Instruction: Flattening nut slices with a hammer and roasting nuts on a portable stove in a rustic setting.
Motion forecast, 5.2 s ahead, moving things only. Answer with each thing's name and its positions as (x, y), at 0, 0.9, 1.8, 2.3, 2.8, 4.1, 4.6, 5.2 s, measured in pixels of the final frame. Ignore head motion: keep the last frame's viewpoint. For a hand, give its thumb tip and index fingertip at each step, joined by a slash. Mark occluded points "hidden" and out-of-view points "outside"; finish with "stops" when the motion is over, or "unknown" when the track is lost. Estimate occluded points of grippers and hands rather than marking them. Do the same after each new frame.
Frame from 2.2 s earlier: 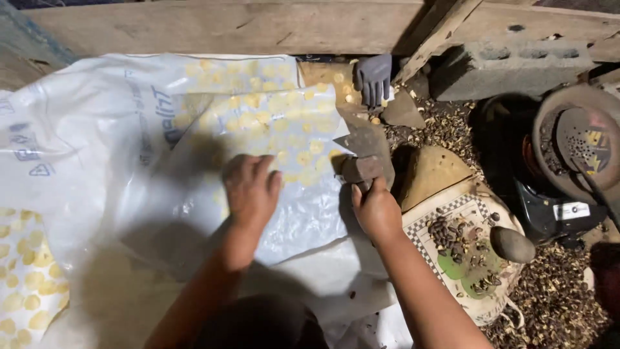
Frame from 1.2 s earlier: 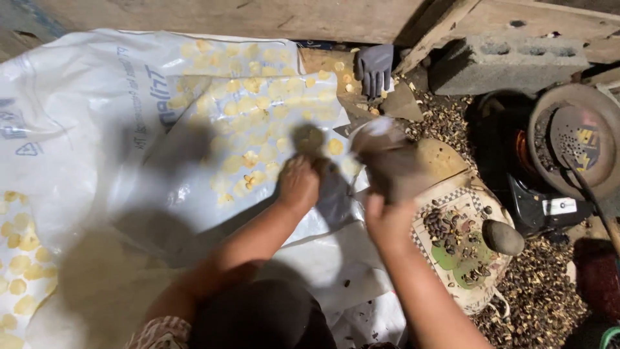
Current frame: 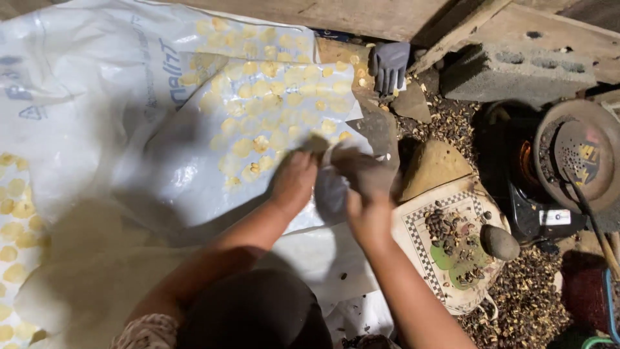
square-headed hammer: (363, 174) (379, 154) (329, 181) (319, 166) (327, 145) (306, 173) (328, 197) (328, 197)
glossy plastic sheet with nut slices: (247, 150) (247, 150) (247, 150) (247, 150) (263, 141) (242, 145) (281, 154) (281, 154)
perforated spatula with wooden handle: (574, 157) (574, 157) (574, 157) (574, 157) (574, 157) (574, 157) (574, 157) (591, 192)
left hand: (315, 167)/(320, 151) (307, 177)/(308, 172) (267, 171)/(273, 164) (278, 166)/(289, 145) (198, 84)/(173, 57) (274, 271)/(284, 254) unknown
right hand: (358, 188)/(366, 179) (363, 181)/(374, 176) (329, 197)/(347, 184) (320, 183)/(331, 170) (317, 164)/(337, 155) (312, 195)/(329, 178) (506, 271)/(509, 254) (609, 300)/outside

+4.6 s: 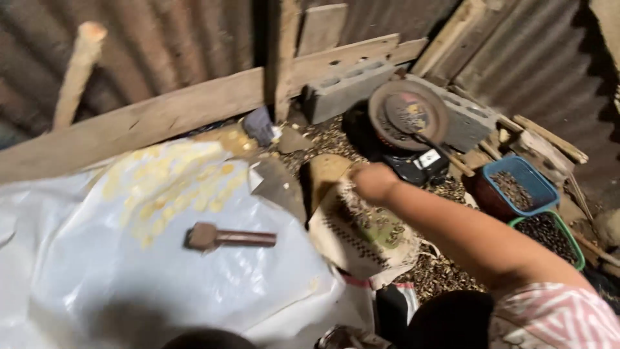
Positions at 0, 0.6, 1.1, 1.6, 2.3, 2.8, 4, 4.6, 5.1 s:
perforated spatula with wooden handle: (409, 116) (411, 109) (406, 122) (409, 127) (400, 115) (408, 117) (383, 122) stops
rounded gray stone: (375, 175) (375, 175) (375, 175) (375, 175) (375, 175) (375, 175) (376, 202) (363, 218) (367, 225)
right hand: (357, 189)/(353, 179) (450, 157)/(453, 144) (436, 161)/(435, 156) (442, 164)/(440, 160) (437, 169)/(435, 154) (434, 157)/(435, 148) (379, 199)/(380, 185) (367, 214)/(368, 200) (370, 223)/(369, 209)

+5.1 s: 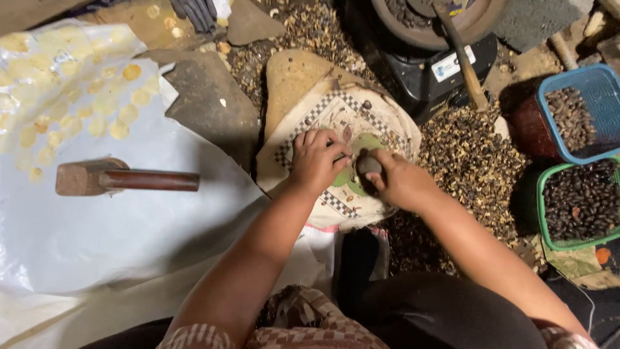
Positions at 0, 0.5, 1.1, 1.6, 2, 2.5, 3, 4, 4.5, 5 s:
rounded gray stone: (368, 165) (363, 152) (345, 157) (347, 163) (345, 148) (346, 161) (346, 142) (358, 133) (345, 132) (332, 146)
left hand: (346, 164)/(345, 154) (337, 160)/(336, 148) (330, 161)/(328, 151) (330, 160)/(329, 154) (324, 158)/(324, 144) (330, 158)/(326, 148) (317, 161)/(319, 146) (318, 161)/(324, 150) (318, 155)/(317, 144) (322, 160)/(318, 142)
right hand: (367, 178)/(372, 154) (360, 159)/(368, 138) (348, 171)/(350, 144) (347, 175)/(350, 149) (346, 164)/(347, 137) (346, 172)/(348, 145) (342, 154)/(350, 131) (354, 143)/(365, 117) (345, 144)/(353, 126) (336, 158)/(336, 134)

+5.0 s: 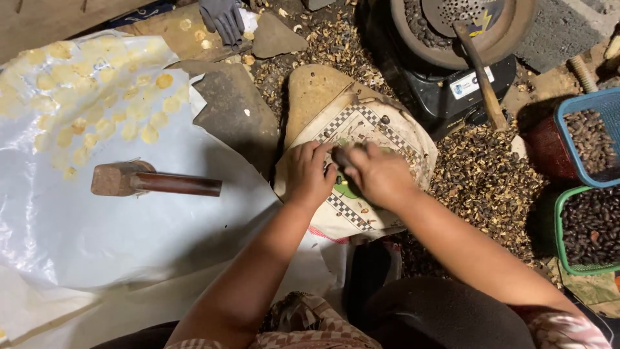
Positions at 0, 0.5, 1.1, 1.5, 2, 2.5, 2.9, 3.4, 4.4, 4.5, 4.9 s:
rounded gray stone: (345, 156) (347, 153) (348, 157) (338, 159) (344, 162) (346, 147) (343, 143) (341, 145) (370, 138) (377, 133) (377, 133)
left hand: (336, 168)/(333, 150) (330, 161)/(328, 150) (329, 163)/(328, 153) (329, 169)/(324, 152) (327, 159)/(326, 142) (312, 161)/(318, 144) (323, 165)/(323, 160) (323, 163)/(322, 152) (318, 187)/(324, 173) (321, 197)/(330, 185) (343, 228)/(352, 219)
right hand: (350, 166)/(351, 142) (352, 166)/(353, 148) (353, 177)/(345, 153) (341, 173)/(339, 149) (346, 177)/(346, 153) (346, 167)/(346, 141) (344, 155)/(351, 138) (344, 161)/(350, 137) (380, 166)/(369, 146) (379, 177)/(369, 166) (385, 184)/(380, 170)

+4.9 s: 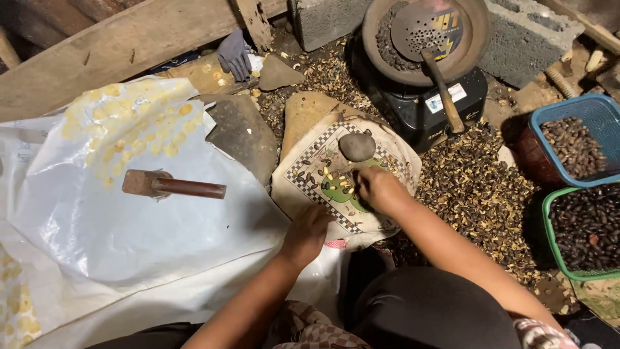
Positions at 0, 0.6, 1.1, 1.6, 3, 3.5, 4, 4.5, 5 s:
square-headed hammer: (155, 184) (155, 184) (155, 184) (155, 184) (155, 184) (155, 184) (145, 195) (192, 139) (203, 136)
handful of shelled yellow nuts: (335, 180) (337, 176) (331, 172) (333, 174) (309, 196) (210, 146) (91, 224) hidden hidden
left hand: (325, 227)/(332, 218) (334, 191)/(336, 189) (306, 186)/(309, 190) (325, 168)/(328, 164) (305, 182)/(314, 182) (224, 128)/(237, 121) (105, 204)/(108, 207) (178, 163)/(175, 159) (167, 168)/(163, 158)
right hand: (363, 187)/(359, 175) (352, 192)/(354, 188) (355, 182)/(349, 175) (354, 181)/(352, 174) (335, 181)/(335, 178) (348, 170)/(348, 158) (158, 212)/(161, 189) (192, 154)/(206, 143) (202, 151)/(216, 134)

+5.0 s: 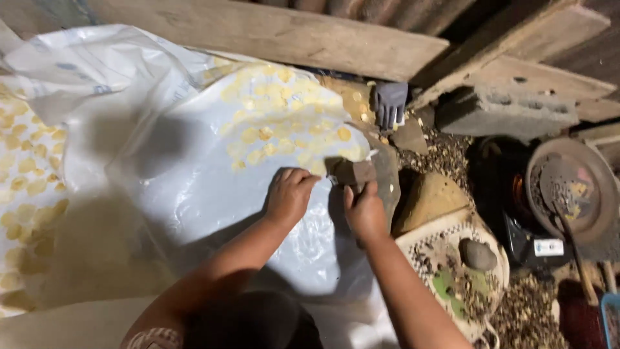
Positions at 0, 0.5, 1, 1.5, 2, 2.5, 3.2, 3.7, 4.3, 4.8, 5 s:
square-headed hammer: (356, 174) (361, 183) (351, 175) (336, 185) (327, 184) (378, 152) (325, 158) (299, 166) (299, 155) (331, 115) (282, 165)
left hand: (311, 183)/(317, 174) (309, 184)/(308, 172) (290, 191)/(288, 180) (296, 194)/(297, 188) (286, 194)/(283, 187) (290, 182)/(284, 176) (272, 175)/(270, 170) (261, 187)/(257, 179) (263, 187)/(264, 177) (262, 173)/(258, 170) (244, 190)/(240, 179)
right hand: (348, 188)/(368, 181) (354, 200)/(365, 189) (339, 192)/(360, 179) (334, 201)/(354, 182) (321, 203)/(341, 194) (348, 184)/(357, 185) (318, 181)/(332, 177) (294, 180)/(315, 170) (299, 176)/(318, 166) (305, 150)/(309, 159) (280, 181)/(300, 169)

